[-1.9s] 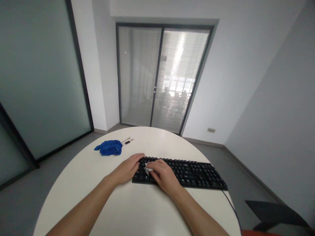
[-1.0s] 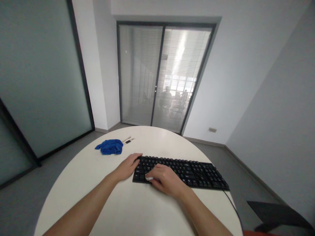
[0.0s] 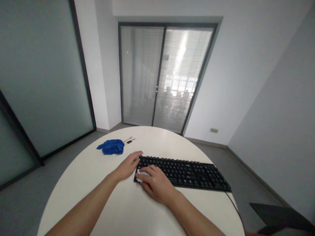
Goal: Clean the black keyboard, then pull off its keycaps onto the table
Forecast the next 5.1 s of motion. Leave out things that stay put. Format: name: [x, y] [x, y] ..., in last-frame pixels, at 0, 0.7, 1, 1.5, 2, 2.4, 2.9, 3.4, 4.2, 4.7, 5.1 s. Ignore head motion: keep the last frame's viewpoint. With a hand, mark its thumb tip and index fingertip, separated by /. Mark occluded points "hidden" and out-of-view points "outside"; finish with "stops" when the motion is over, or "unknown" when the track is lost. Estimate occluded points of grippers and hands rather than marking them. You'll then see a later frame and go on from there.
crumpled white wipe: [141, 175] [150, 168] [154, 174] [151, 172] [150, 177] [150, 176] [150, 174] [150, 172] [151, 171] [151, 172] [152, 167]
left hand: [139, 158]/[143, 153] [145, 167]/[149, 166] [151, 174]/[153, 171] [147, 170]/[152, 168] [147, 176]/[152, 174] [147, 173]/[154, 172] [145, 171]/[153, 171] [146, 169]/[153, 168] [147, 168]/[155, 167] [149, 174]/[155, 174] [150, 167]/[158, 166]
right hand: [142, 183]/[135, 178] [160, 167]/[158, 163] [169, 161]/[168, 157] unknown

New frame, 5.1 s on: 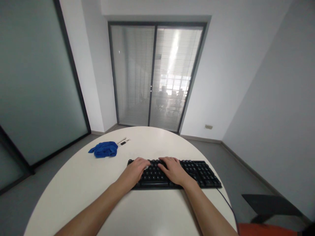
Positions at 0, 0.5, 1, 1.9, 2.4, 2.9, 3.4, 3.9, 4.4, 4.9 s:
crumpled white wipe: [146, 167] [147, 160] [144, 161] [140, 164] [135, 162] [137, 164] [134, 165] [132, 165] [131, 162] [130, 161]
left hand: [144, 167]/[152, 166] [144, 161]/[150, 162] [141, 161]/[148, 160] [137, 163]/[143, 163] [133, 161]/[139, 161] [134, 163]/[141, 164] [130, 165]/[138, 165] [129, 164]/[135, 164] [128, 162]/[133, 161] [129, 158]/[134, 158]

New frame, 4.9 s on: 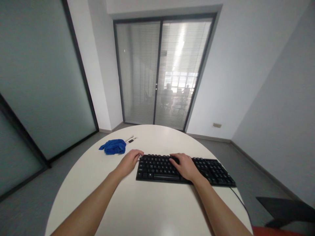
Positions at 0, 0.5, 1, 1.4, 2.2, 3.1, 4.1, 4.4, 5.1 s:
crumpled white wipe: [140, 157] [140, 158] [142, 164] [142, 166] [141, 169] [140, 173] [149, 176] [152, 171] [156, 170]
left hand: [139, 154]/[143, 155] [138, 156]/[143, 157] [139, 163]/[145, 164] [139, 166]/[146, 166] [138, 170]/[147, 169] [139, 174]/[146, 175] [151, 177]/[155, 177] [154, 173]/[158, 172] [157, 172]/[160, 171]

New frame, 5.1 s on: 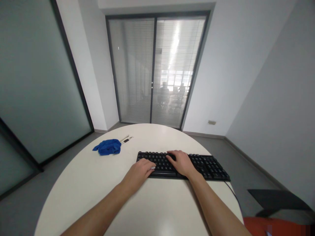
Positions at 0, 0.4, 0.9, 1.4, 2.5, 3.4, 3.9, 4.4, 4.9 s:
crumpled white wipe: [153, 168] [153, 170] [154, 167] [148, 163] [138, 163] [139, 156] [139, 158] [144, 158] [147, 162]
left hand: [153, 169]/[156, 169] [154, 170]/[157, 172] [154, 167]/[157, 167] [148, 164]/[151, 163] [139, 163]/[144, 163] [139, 156]/[141, 156] [138, 159]/[143, 158] [142, 158]/[148, 158] [143, 161]/[151, 162]

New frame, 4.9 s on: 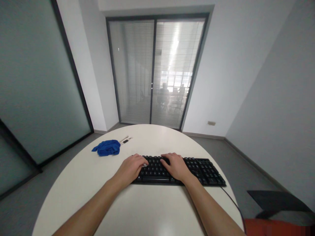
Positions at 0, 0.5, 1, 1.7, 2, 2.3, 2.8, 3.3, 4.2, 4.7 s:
crumpled white wipe: [145, 165] [144, 162] [148, 166] [149, 166] [149, 168] [150, 163] [151, 166] [154, 174] [158, 176] [146, 167]
left hand: [141, 164]/[148, 165] [141, 162]/[148, 162] [145, 166]/[151, 169] [147, 165]/[152, 167] [147, 166]/[152, 168] [148, 163]/[152, 163] [149, 165]/[155, 167] [151, 175]/[157, 177] [157, 178]/[162, 174] [145, 166]/[150, 165]

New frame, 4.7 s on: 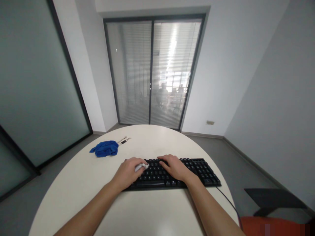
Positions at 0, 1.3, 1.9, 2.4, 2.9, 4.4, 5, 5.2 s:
crumpled white wipe: [142, 167] [140, 166] [143, 177] [144, 184] [150, 170] [154, 178] [155, 170] [154, 171]
left hand: [142, 167]/[146, 165] [138, 168]/[143, 166] [140, 177]/[147, 177] [142, 185]/[150, 187] [145, 171]/[152, 171] [152, 181]/[157, 185] [151, 170]/[157, 172] [151, 171]/[157, 173]

